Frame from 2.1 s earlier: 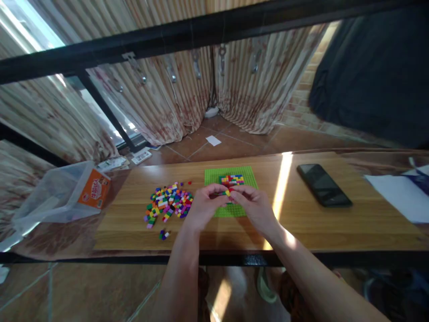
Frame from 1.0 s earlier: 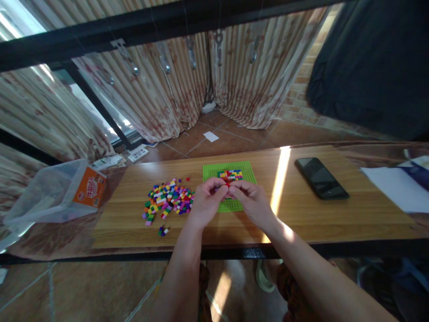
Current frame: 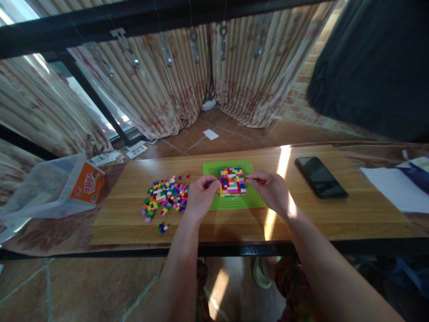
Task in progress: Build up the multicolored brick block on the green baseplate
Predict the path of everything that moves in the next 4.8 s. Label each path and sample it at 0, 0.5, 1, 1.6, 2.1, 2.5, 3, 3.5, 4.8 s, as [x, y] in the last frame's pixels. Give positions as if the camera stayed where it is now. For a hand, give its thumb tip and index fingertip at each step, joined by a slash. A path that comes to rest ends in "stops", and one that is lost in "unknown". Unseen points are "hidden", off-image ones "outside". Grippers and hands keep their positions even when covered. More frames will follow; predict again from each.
small clump of yellow, green and red bricks: [219, 182] [219, 182] [218, 185] [217, 188] [218, 187] [216, 190] [229, 184] [231, 185] hidden
small red brick: [245, 179] [242, 181] [239, 180] [237, 178] [235, 178] hidden hidden hidden hidden
left hand: [220, 182]/[219, 185] [220, 183]/[220, 184] [223, 185]/[223, 185] [223, 188]/[225, 188] [222, 188]/[225, 188] [224, 192]/[228, 193] [232, 187]/[231, 189] [235, 189]/[234, 191] [221, 186]/[222, 186]
right hand: [247, 179]/[244, 181] [243, 181]/[243, 181] [239, 181]/[241, 180] [235, 177]/[239, 178] [234, 177]/[239, 179] [237, 182]/[241, 184] [231, 185]/[229, 187] [235, 183]/[234, 184] [233, 182]/[239, 180]

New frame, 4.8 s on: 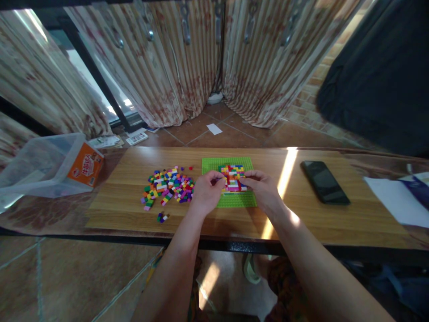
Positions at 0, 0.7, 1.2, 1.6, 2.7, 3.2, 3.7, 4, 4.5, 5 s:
small clump of yellow, green and red bricks: hidden [233, 177] [236, 178] [225, 175] [225, 177] [230, 178] [235, 178] [221, 177] stops
small yellow brick: hidden [233, 177] [236, 177] [247, 173] [239, 177] hidden hidden hidden hidden hidden
left hand: [225, 181]/[226, 181] [232, 178]/[232, 177] [239, 179]/[237, 182] [231, 174]/[228, 178] [229, 180]/[229, 181] [229, 181]/[231, 180] [238, 184]/[237, 182] [224, 180]/[225, 177] stops
right hand: [238, 178]/[244, 176] [241, 177]/[239, 176] [236, 180]/[233, 185] [248, 175]/[246, 176] [238, 178]/[239, 177] [235, 179]/[232, 177] [239, 178]/[235, 180] [242, 177]/[239, 178] [237, 178]/[235, 180] [237, 179]/[233, 183]

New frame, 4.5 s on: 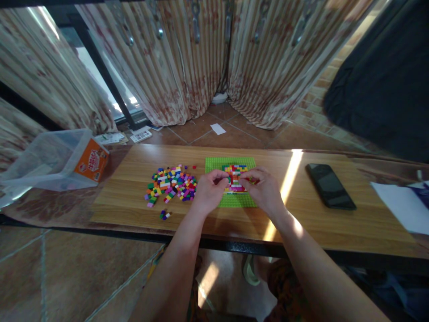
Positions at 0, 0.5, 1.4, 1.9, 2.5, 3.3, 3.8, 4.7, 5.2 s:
small clump of yellow, green and red bricks: [226, 176] [226, 177] [240, 176] [243, 179] [242, 178] [229, 176] [229, 176] [235, 176] [235, 176]
left hand: [228, 181]/[230, 178] [228, 181]/[230, 177] [244, 182]/[239, 178] [246, 183]/[241, 181] [244, 181]/[243, 183] [232, 176]/[232, 179] [233, 177]/[233, 181] [237, 178]/[237, 182] [237, 178]/[240, 178]
right hand: [241, 179]/[239, 180] [241, 180]/[236, 184] [242, 179]/[240, 179] [245, 180]/[242, 184] [242, 183]/[239, 181] [251, 183]/[247, 182] [250, 182]/[248, 183] [248, 179]/[244, 177] [251, 177]/[247, 178]

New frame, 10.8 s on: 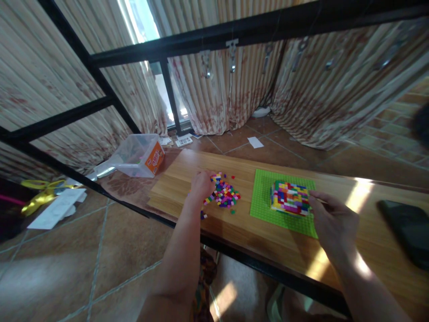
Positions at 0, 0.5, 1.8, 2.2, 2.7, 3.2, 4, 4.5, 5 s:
green baseplate with multicolored brick block: [287, 199] [287, 199] [287, 199] [287, 199] [287, 199] [287, 199] [296, 197] [293, 196] [290, 195]
small clump of white, pink and yellow bricks: hidden [215, 177] [291, 192] [295, 194] [278, 188] [278, 190] [278, 191] [280, 189] [299, 195]
small yellow brick: hidden hidden [296, 195] [301, 197] [320, 203] [309, 205] [307, 203] hidden hidden
left hand: [212, 182]/[217, 175] [219, 178]/[219, 175] [298, 201]/[298, 191] [307, 201]/[299, 203] [285, 194]/[281, 198] [285, 195]/[281, 198] [285, 196]/[280, 201] [286, 196]/[283, 200] [309, 204]/[301, 202]

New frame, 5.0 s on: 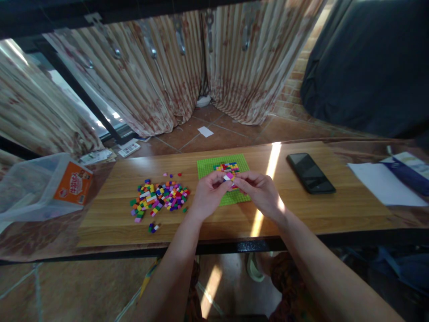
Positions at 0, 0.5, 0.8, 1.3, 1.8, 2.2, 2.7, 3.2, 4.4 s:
small clump of white, pink and yellow bricks: [229, 177] [230, 178] [221, 177] [222, 179] [221, 181] [218, 180] [219, 180] [218, 180] [226, 181]
small yellow-orange brick: hidden [235, 179] [243, 176] [238, 180] [238, 195] [238, 195] [241, 182] [237, 178] hidden
left hand: [237, 182]/[233, 182] [236, 179]/[233, 184] [228, 178]/[226, 184] [229, 183]/[228, 186] [226, 183]/[226, 187] [224, 183]/[224, 185] [224, 183]/[224, 186] [224, 183]/[224, 186] [231, 183]/[229, 185]
right hand: [233, 179]/[232, 183] [235, 181]/[234, 183] [243, 178]/[245, 177] [239, 178]/[240, 182] [241, 182]/[239, 184] [239, 196]/[238, 199] [242, 184]/[239, 186] [238, 180]/[238, 180] [229, 183]/[227, 185]

